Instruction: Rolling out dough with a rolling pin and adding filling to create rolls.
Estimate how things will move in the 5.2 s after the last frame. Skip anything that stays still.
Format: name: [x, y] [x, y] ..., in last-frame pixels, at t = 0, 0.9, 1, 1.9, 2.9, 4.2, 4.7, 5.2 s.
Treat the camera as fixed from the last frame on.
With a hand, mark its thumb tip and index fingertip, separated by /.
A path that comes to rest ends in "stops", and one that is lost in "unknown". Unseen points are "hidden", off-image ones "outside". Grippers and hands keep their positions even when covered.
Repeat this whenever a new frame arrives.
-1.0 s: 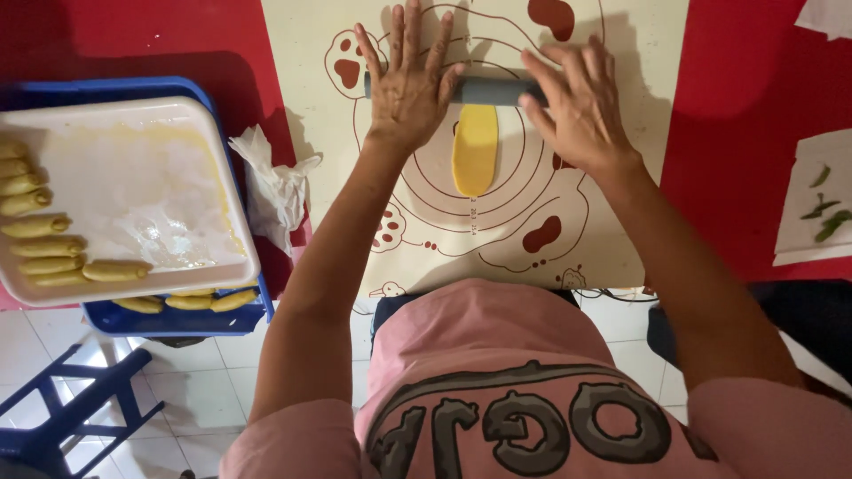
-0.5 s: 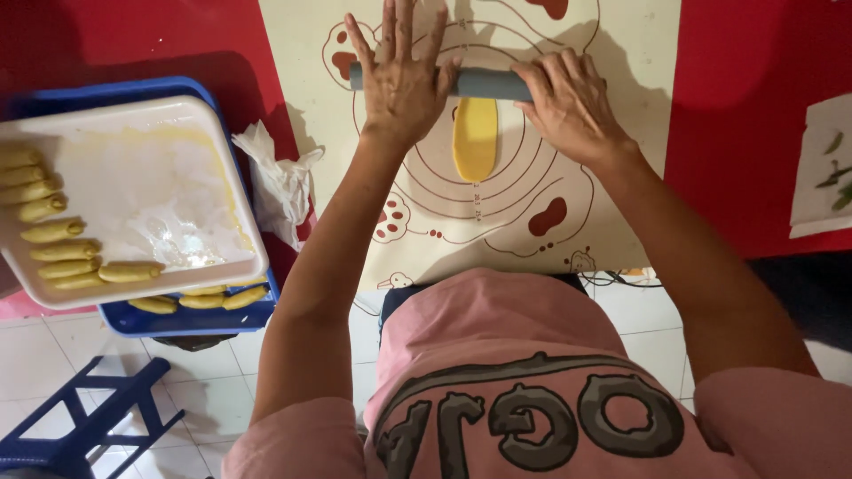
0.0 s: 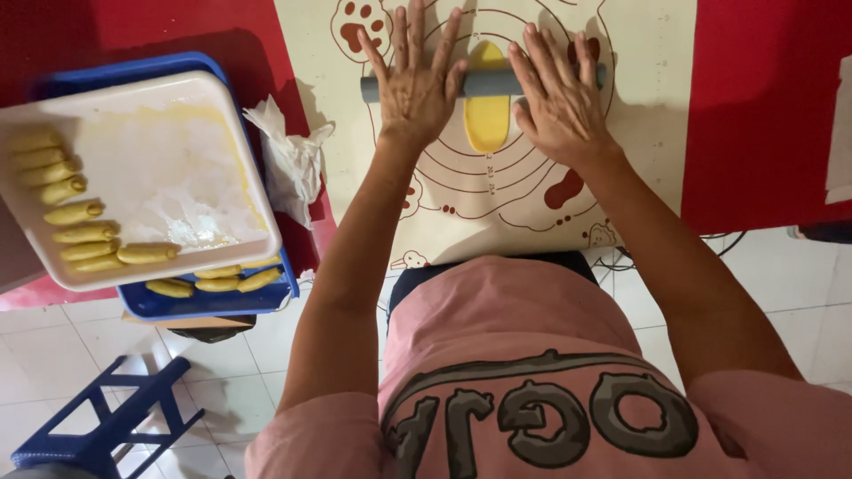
gray rolling pin: [485, 82] [482, 149] [481, 148] [478, 185] [475, 114] [486, 63] [476, 102] [476, 141]
left hand: [462, 59]/[455, 9] [469, 187]/[458, 136] [469, 189]/[459, 138] [458, 229]/[450, 185] [460, 139]/[446, 84] [438, 50]/[424, 7] [440, 78]/[430, 31] [448, 152]/[432, 100]
right hand: [518, 102]/[516, 45] [505, 178]/[517, 134] [504, 171]/[516, 127] [513, 201]/[509, 174] [491, 144]/[499, 97] [532, 77]/[527, 42] [515, 118]/[513, 81] [508, 170]/[513, 116]

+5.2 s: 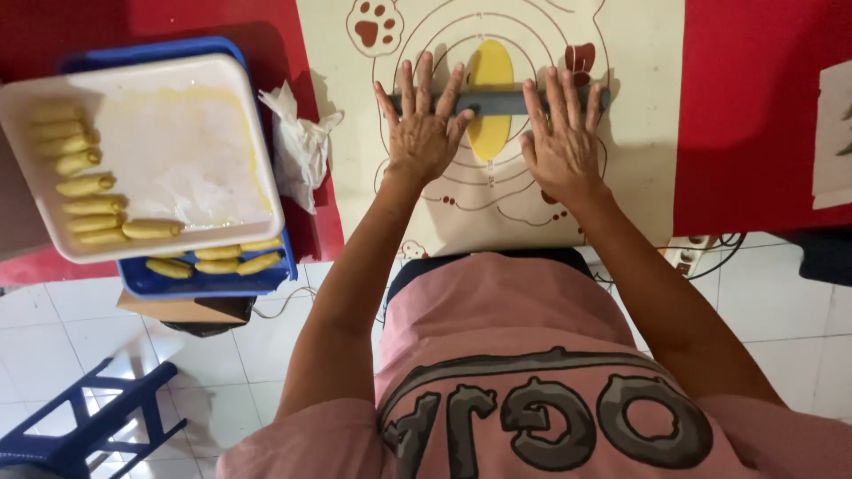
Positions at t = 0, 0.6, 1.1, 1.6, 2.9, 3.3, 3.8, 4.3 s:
gray rolling pin: [495, 102] [499, 138] [501, 156] [491, 90] [500, 151] [492, 178] [494, 125] [512, 78]
left hand: [470, 111]/[458, 64] [472, 189]/[466, 142] [466, 194]/[458, 149] [483, 87]/[473, 40] [479, 200]/[470, 149] [475, 216]/[466, 176] [468, 169]/[469, 117] [498, 68]/[488, 11]
right hand: [523, 133]/[530, 80] [526, 163]/[539, 125] [541, 168]/[534, 142] [531, 111]/[530, 77] [529, 170]/[533, 127] [534, 199]/[525, 173] [538, 147]/[529, 113] [547, 54]/[547, 13]

